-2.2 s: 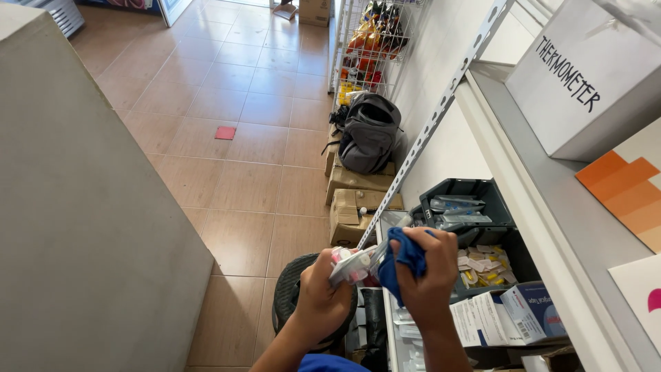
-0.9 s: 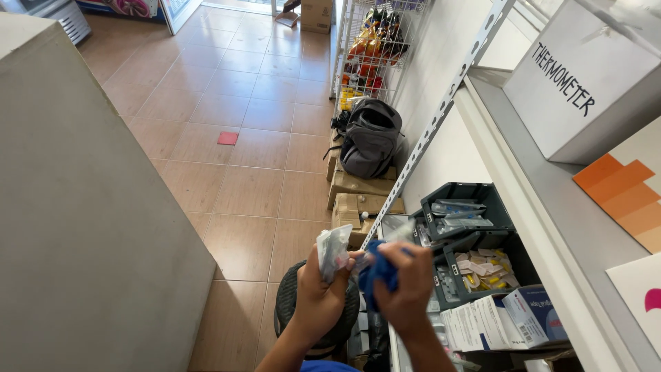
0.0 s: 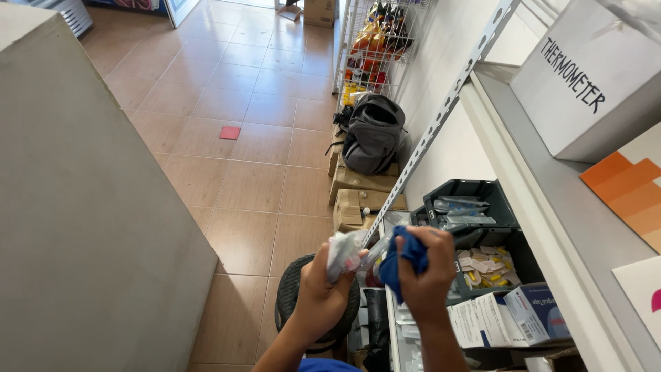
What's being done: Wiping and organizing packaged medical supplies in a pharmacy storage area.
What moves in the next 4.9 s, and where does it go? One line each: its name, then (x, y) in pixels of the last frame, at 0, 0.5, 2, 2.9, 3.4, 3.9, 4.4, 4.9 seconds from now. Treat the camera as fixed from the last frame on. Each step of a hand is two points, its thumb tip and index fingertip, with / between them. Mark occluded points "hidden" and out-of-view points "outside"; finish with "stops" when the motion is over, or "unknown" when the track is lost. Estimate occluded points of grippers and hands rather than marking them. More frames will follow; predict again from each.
blue cloth: (401, 260) (412, 270) (356, 307) (343, 291) (386, 298) (428, 264) (390, 267) (374, 276)
clear packet with pink cannula: (377, 251) (399, 239) (363, 242) (348, 239) (341, 256) (375, 258) (403, 237) (379, 250)
clear packet with pink cannula: (343, 254) (357, 255) (329, 235) (313, 229) (297, 218) (307, 233) (348, 252) (364, 249)
left hand: (352, 265)/(347, 244) (363, 267)/(364, 255) (355, 254)/(361, 233) (337, 247)/(344, 227) (320, 232)/(328, 232) (328, 251)/(327, 238) (360, 264)/(356, 246) (351, 266)/(353, 251)
right hand: (397, 241)/(411, 232) (408, 245)/(406, 231) (355, 299)/(368, 278) (318, 328)/(347, 280) (374, 297)/(380, 272) (416, 257)/(432, 237) (386, 266)/(394, 245) (369, 276)/(374, 254)

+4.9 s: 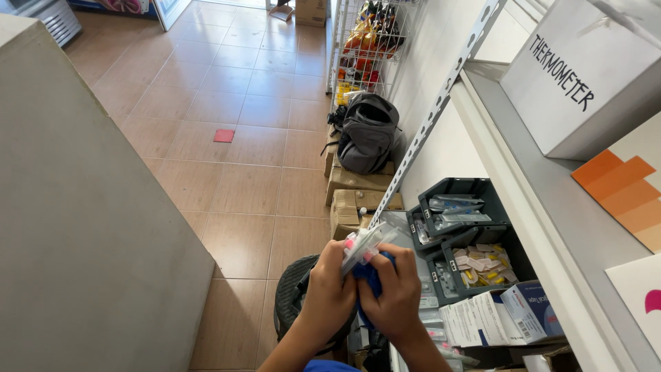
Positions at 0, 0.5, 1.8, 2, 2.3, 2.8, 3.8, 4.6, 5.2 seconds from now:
blue cloth: (370, 275) (387, 267) (368, 273) (383, 262) (379, 273) (363, 288) (380, 278) (388, 282) (383, 283)
clear packet with pink cannula: (374, 248) (368, 253) (354, 260) (352, 261) (315, 260) (317, 280) hidden hidden hidden
clear packet with pink cannula: (358, 248) (331, 248) (339, 248) (313, 244) (276, 247) (297, 267) (356, 239) (352, 239) (358, 256)
left hand: (346, 265)/(348, 250) (350, 256)/(344, 252) (347, 264)/(342, 255) (327, 262)/(323, 251) (290, 263)/(288, 260) (303, 281)/(301, 279) (360, 258)/(361, 238) (364, 258)/(368, 223) (362, 266)/(371, 245)
right hand: (364, 275)/(369, 252) (383, 262)/(391, 240) (368, 271)/(373, 252) (384, 253)/(388, 240) (380, 264)/(382, 251) (361, 280)/(362, 265) (372, 270)/(383, 252) (385, 273)/(396, 257) (379, 273)/(394, 252)

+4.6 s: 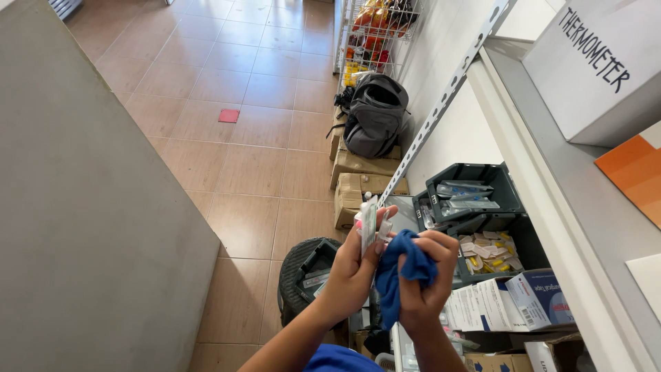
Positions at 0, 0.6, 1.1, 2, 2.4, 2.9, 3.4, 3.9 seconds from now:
blue cloth: (403, 269) (398, 270) (390, 277) (407, 276) (408, 275) (363, 289) (360, 304) (360, 307)
clear packet with pink cannula: (384, 229) hidden hidden hidden hidden (373, 239) (339, 242) (354, 226)
clear packet with pink cannula: (367, 224) (373, 242) (366, 247) (379, 251) (377, 250) (338, 223) (290, 214) (332, 234)
left hand: (379, 243)/(383, 208) (376, 252)/(386, 230) (376, 258)/(389, 234) (387, 265)/(403, 244) (386, 261)/(401, 237) (365, 242)/(377, 222) (318, 219)/(322, 207) (343, 233)/(353, 226)
right hand: (400, 260)/(413, 243) (394, 260)/(410, 238) (384, 272)/(402, 247) (403, 268)/(418, 253) (404, 264)/(419, 248) (364, 278)/(372, 259) (342, 290)/(350, 264) (354, 281)/(353, 267)

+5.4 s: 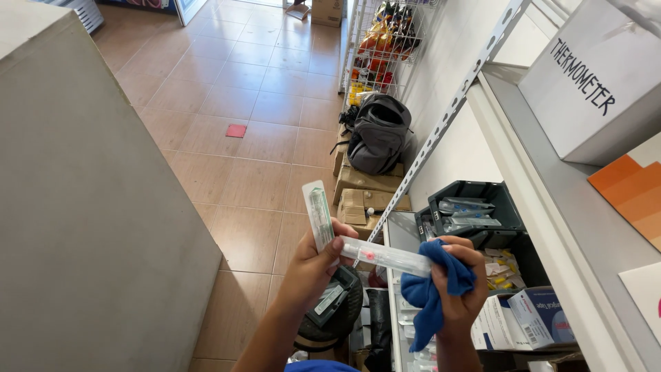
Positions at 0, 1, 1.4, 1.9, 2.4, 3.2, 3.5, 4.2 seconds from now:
blue cloth: (436, 284) (381, 273) (396, 263) (374, 274) (361, 283) (357, 287) (385, 264) (377, 292)
clear packet with pink cannula: (384, 257) (378, 253) (376, 252) (360, 256) hidden hidden (357, 253) (315, 270)
clear packet with pink cannula: (318, 215) (351, 249) (335, 239) (339, 234) (344, 236) (343, 239) (314, 230) (296, 260)
left hand: (339, 238)/(345, 229) (359, 254)/(361, 250) (358, 251)/(357, 246) (359, 251)/(358, 246) (354, 262)/(354, 247) (355, 264)/(351, 250) (330, 249)/(329, 239) (300, 271)/(301, 269)
right hand: (438, 265)/(447, 249) (382, 269)/(388, 244) (401, 255)/(402, 235) (376, 271)/(378, 246) (359, 276)/(362, 253) (355, 281)/(357, 258) (388, 255)/(392, 242) (377, 284)/(376, 269)

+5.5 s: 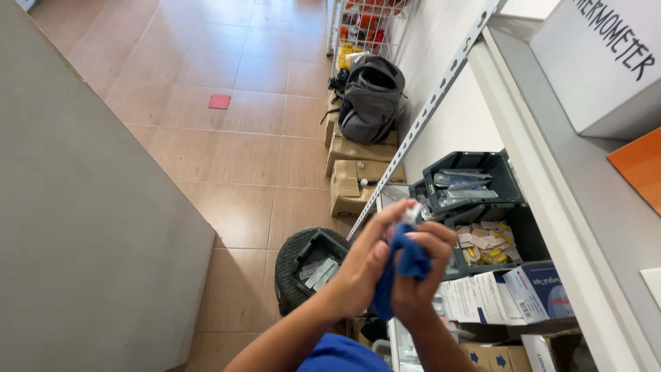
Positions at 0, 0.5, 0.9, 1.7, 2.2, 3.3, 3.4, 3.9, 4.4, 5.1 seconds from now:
blue cloth: (401, 263) (428, 266) (398, 269) (410, 286) (423, 248) (400, 276) (409, 272) (405, 272) (419, 280) (458, 237)
clear packet with pink cannula: (409, 217) (435, 227) (410, 222) (358, 241) (376, 231) (417, 229) (409, 231) (420, 234) (423, 245) (411, 246)
left hand: (379, 243)/(402, 202) (401, 269)/(430, 213) (387, 269)/(418, 205) (313, 207)/(327, 189) (339, 234)/(337, 228) (380, 268)/(383, 262) (379, 267)/(385, 260) (375, 266)/(379, 256) (378, 270)/(381, 263) (361, 262)/(359, 258)
right hand: (395, 251)/(408, 236) (418, 256)/(440, 245) (385, 304)/(405, 258) (401, 291)/(426, 260) (420, 242)/(442, 223) (395, 269)/(419, 255) (402, 266)/(425, 249) (404, 262)/(422, 245) (413, 267)/(441, 262) (473, 224)/(479, 208)

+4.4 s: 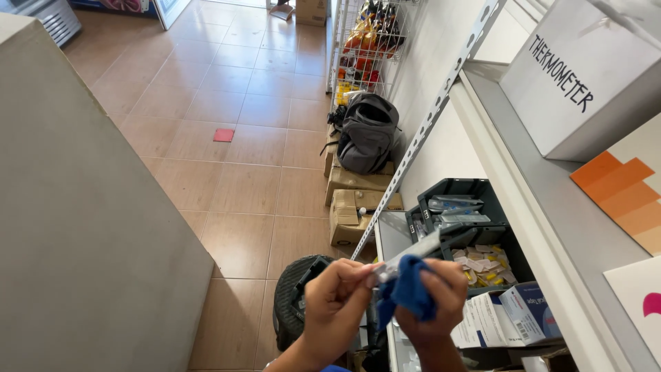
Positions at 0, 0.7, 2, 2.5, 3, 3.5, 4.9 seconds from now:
blue cloth: (407, 288) (444, 252) (433, 277) (396, 296) (346, 313) (335, 331) (336, 295)
clear packet with pink cannula: (409, 256) (400, 259) (415, 264) (392, 264) (301, 289) (301, 292) (302, 269)
left hand: (369, 281)/(372, 273) (354, 273)/(352, 269) (397, 287)/(408, 245) (372, 279)/(385, 247) (299, 296)/(297, 283) (299, 299)/(297, 286) (295, 293)/(297, 280)
right hand: (401, 278)/(426, 271) (456, 239)/(462, 225) (429, 269)/(442, 255) (397, 280)/(411, 267) (347, 296)/(351, 292) (332, 320)/(336, 316) (333, 283)/(336, 281)

